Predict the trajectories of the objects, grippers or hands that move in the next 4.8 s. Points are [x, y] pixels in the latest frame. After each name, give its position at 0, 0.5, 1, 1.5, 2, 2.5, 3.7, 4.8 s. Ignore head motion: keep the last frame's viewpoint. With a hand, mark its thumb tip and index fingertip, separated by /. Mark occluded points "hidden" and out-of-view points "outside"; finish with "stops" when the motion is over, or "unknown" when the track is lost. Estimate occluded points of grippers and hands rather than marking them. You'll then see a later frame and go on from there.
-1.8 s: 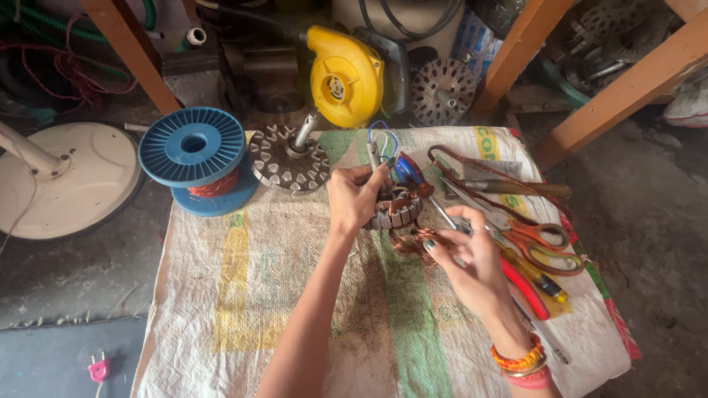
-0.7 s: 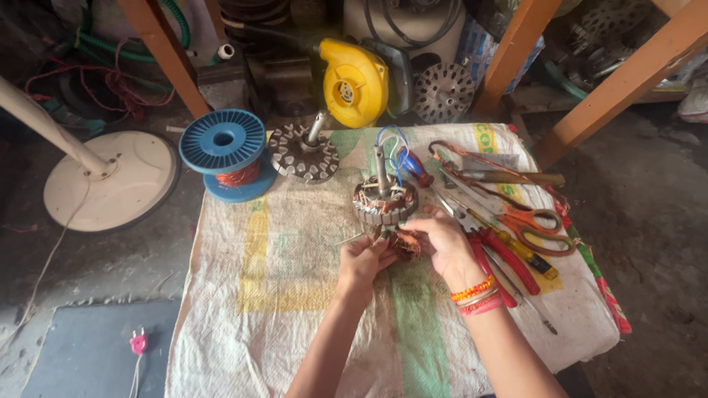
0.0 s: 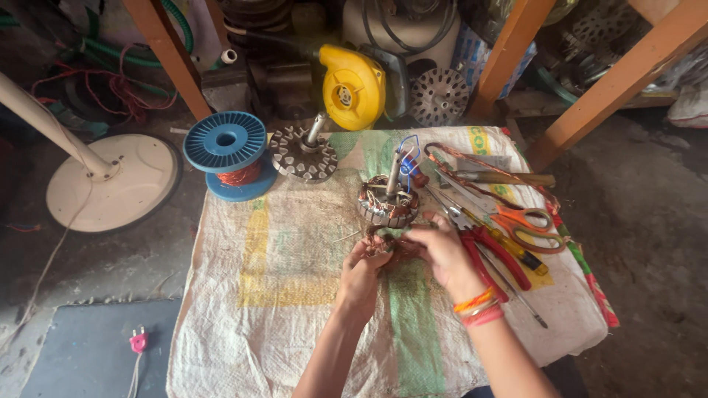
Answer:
loose coil of copper wire: [396, 244] [393, 245] [380, 264] [373, 268] [384, 278] [387, 282] [395, 296] [406, 290]
left hand: [390, 255]/[386, 241] [363, 234]/[372, 239] [363, 249]/[360, 246] [367, 256]/[368, 236] [370, 269]/[380, 267] [371, 283]/[384, 278] [380, 308]/[393, 310] [365, 229]/[402, 187]
right hand: [412, 233]/[420, 217] [423, 238]/[433, 210] [423, 233]/[426, 231] [387, 238]/[410, 175] [395, 228]/[395, 167] [397, 222]/[381, 173] [395, 225]/[384, 170] [416, 238]/[450, 194]

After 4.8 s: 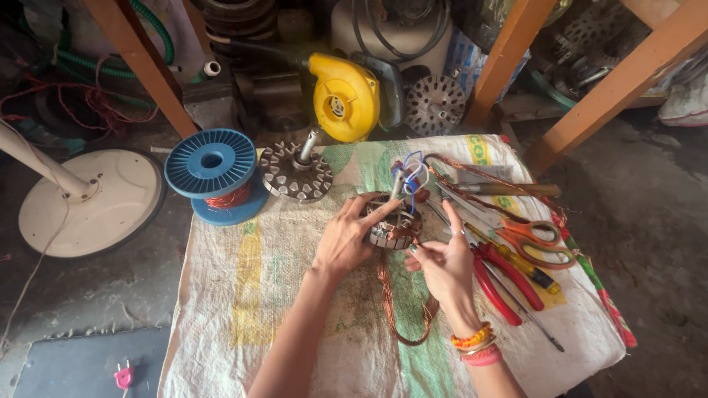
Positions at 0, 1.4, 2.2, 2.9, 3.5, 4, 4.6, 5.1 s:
loose coil of copper wire: [407, 304] [393, 314] [395, 312] [394, 304] [406, 304] [404, 306] stops
left hand: [362, 241]/[399, 198] [379, 245]/[404, 197] [382, 244]/[401, 197] [384, 250]/[407, 201] [382, 242]/[396, 191] [384, 241]/[396, 194] [374, 240]/[393, 191] [383, 242]/[399, 198]
right hand: [415, 249]/[448, 203] [396, 246]/[416, 202] [403, 256]/[421, 232] [402, 250]/[413, 229] [418, 277]/[434, 262] [420, 256]/[434, 230] [415, 255]/[440, 220] [420, 253]/[453, 209]

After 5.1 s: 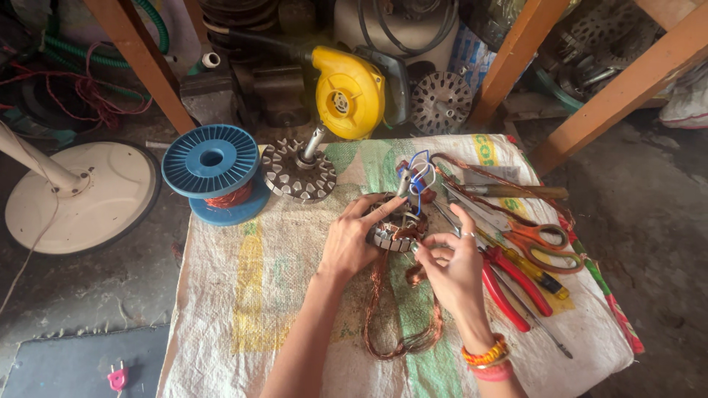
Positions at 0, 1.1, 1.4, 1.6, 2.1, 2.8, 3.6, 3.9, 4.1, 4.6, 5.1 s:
loose coil of copper wire: [403, 310] [394, 319] [393, 315] [395, 306] [420, 297] [406, 301] [393, 307] [398, 307] [399, 310] [405, 308] [398, 302]
left hand: [383, 242]/[401, 197] [381, 247]/[403, 196] [385, 235]/[395, 187] [383, 235]/[390, 181] [371, 229]/[391, 182] [375, 233]/[391, 184] [373, 237]/[392, 187] [372, 235]/[395, 187] [366, 242]/[399, 194] [392, 239]/[406, 200] [387, 235]/[397, 190]
right hand: [421, 253]/[455, 209] [402, 247]/[412, 194] [402, 255]/[409, 227] [420, 266]/[432, 237] [459, 257]/[483, 221] [423, 242]/[443, 195] [422, 241]/[452, 192] [426, 242]/[453, 203] [424, 246]/[449, 213] [427, 240]/[454, 200] [433, 271]/[450, 222]

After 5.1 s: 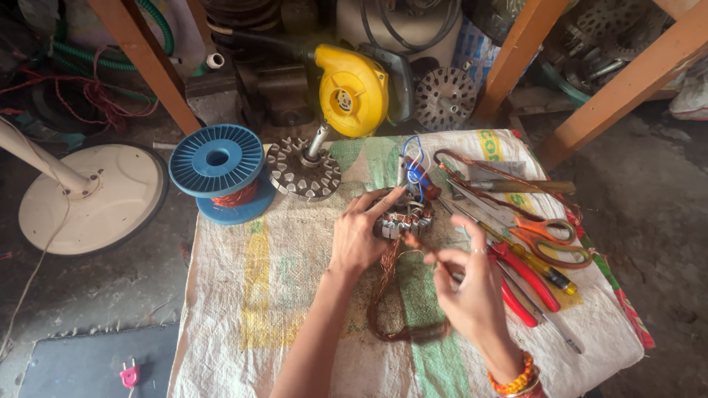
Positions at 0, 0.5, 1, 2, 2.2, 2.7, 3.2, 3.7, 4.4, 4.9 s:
loose coil of copper wire: [404, 298] [414, 306] [417, 303] [427, 293] [427, 293] [427, 293] [427, 293] [427, 293] [427, 293] [416, 306]
yellow and black screwdriver: [543, 268] [543, 268] [543, 268] [508, 240] [503, 237] [532, 236] [554, 247] [494, 206] [596, 197] [547, 269]
left hand: [392, 233]/[402, 188] [390, 241]/[414, 193] [392, 240]/[415, 193] [386, 228]/[396, 183] [381, 232]/[406, 192] [388, 236]/[414, 195] stops
right hand: [439, 268]/[456, 219] [420, 248]/[432, 200] [423, 246]/[435, 202] [524, 229]/[519, 195] [520, 245]/[506, 221] [497, 256]/[458, 225] [495, 257]/[464, 235] [420, 239]/[422, 239] [508, 200]/[501, 194] [415, 248]/[417, 228]

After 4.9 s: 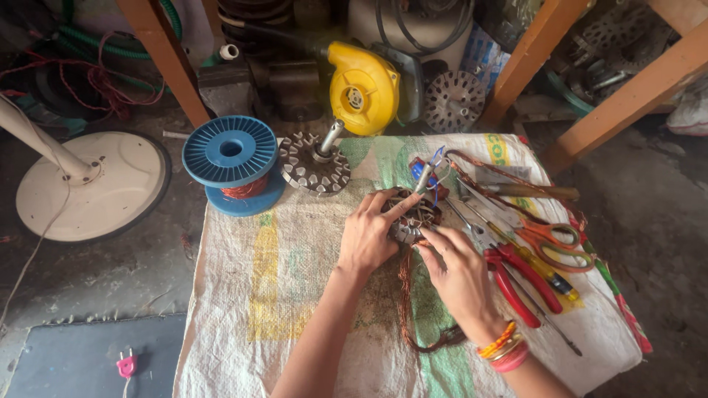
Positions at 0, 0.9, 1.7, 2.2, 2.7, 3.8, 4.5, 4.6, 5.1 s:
motor stator with copper windings and shaft: [412, 217] [413, 217] [413, 218] [412, 218] [412, 217] [390, 197] stops
loose coil of copper wire: [420, 304] [427, 320] [433, 308] [433, 308] [427, 311] [432, 213] [419, 239] [397, 261] [422, 230]
left hand: [389, 237]/[419, 194] [392, 235]/[417, 193] [387, 237]/[417, 193] [390, 237]/[419, 192] [384, 238]/[417, 195] [348, 191]/[354, 207] [388, 213]/[393, 231] [391, 220]/[393, 239] [359, 226]/[361, 235]
right hand: [417, 248]/[420, 228] [434, 262]/[435, 252] [451, 227]/[467, 215] [464, 225]/[477, 215] [426, 267]/[436, 240] [517, 203]/[560, 166] [462, 249]/[457, 172] [408, 239]/[390, 172] [505, 205]/[500, 182]

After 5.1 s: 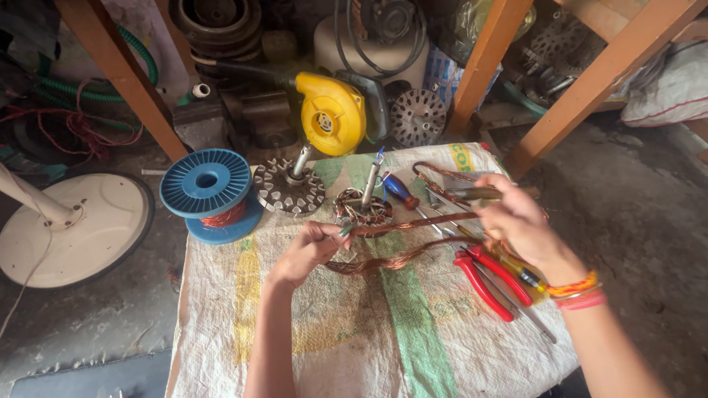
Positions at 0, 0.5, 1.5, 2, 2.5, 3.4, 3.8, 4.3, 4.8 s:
loose coil of copper wire: [404, 240] [391, 250] [403, 304] [378, 258] [372, 234] [364, 242] [381, 245] [369, 251] [372, 250]
left hand: [344, 242]/[347, 252] [368, 226]/[363, 201] [382, 214]/[387, 205] [319, 231]/[325, 242] [258, 231]/[261, 232] [192, 229]/[245, 205] [301, 238]/[294, 251] [232, 248]/[275, 244] [288, 239]/[280, 259]
right hand: [480, 208]/[473, 187] [448, 223]/[430, 202] [405, 212]/[390, 190] [442, 220]/[423, 197] [468, 200]/[459, 201] [463, 238]/[452, 229] [475, 204]/[472, 220] [444, 278]/[445, 266] [477, 208]/[461, 224]

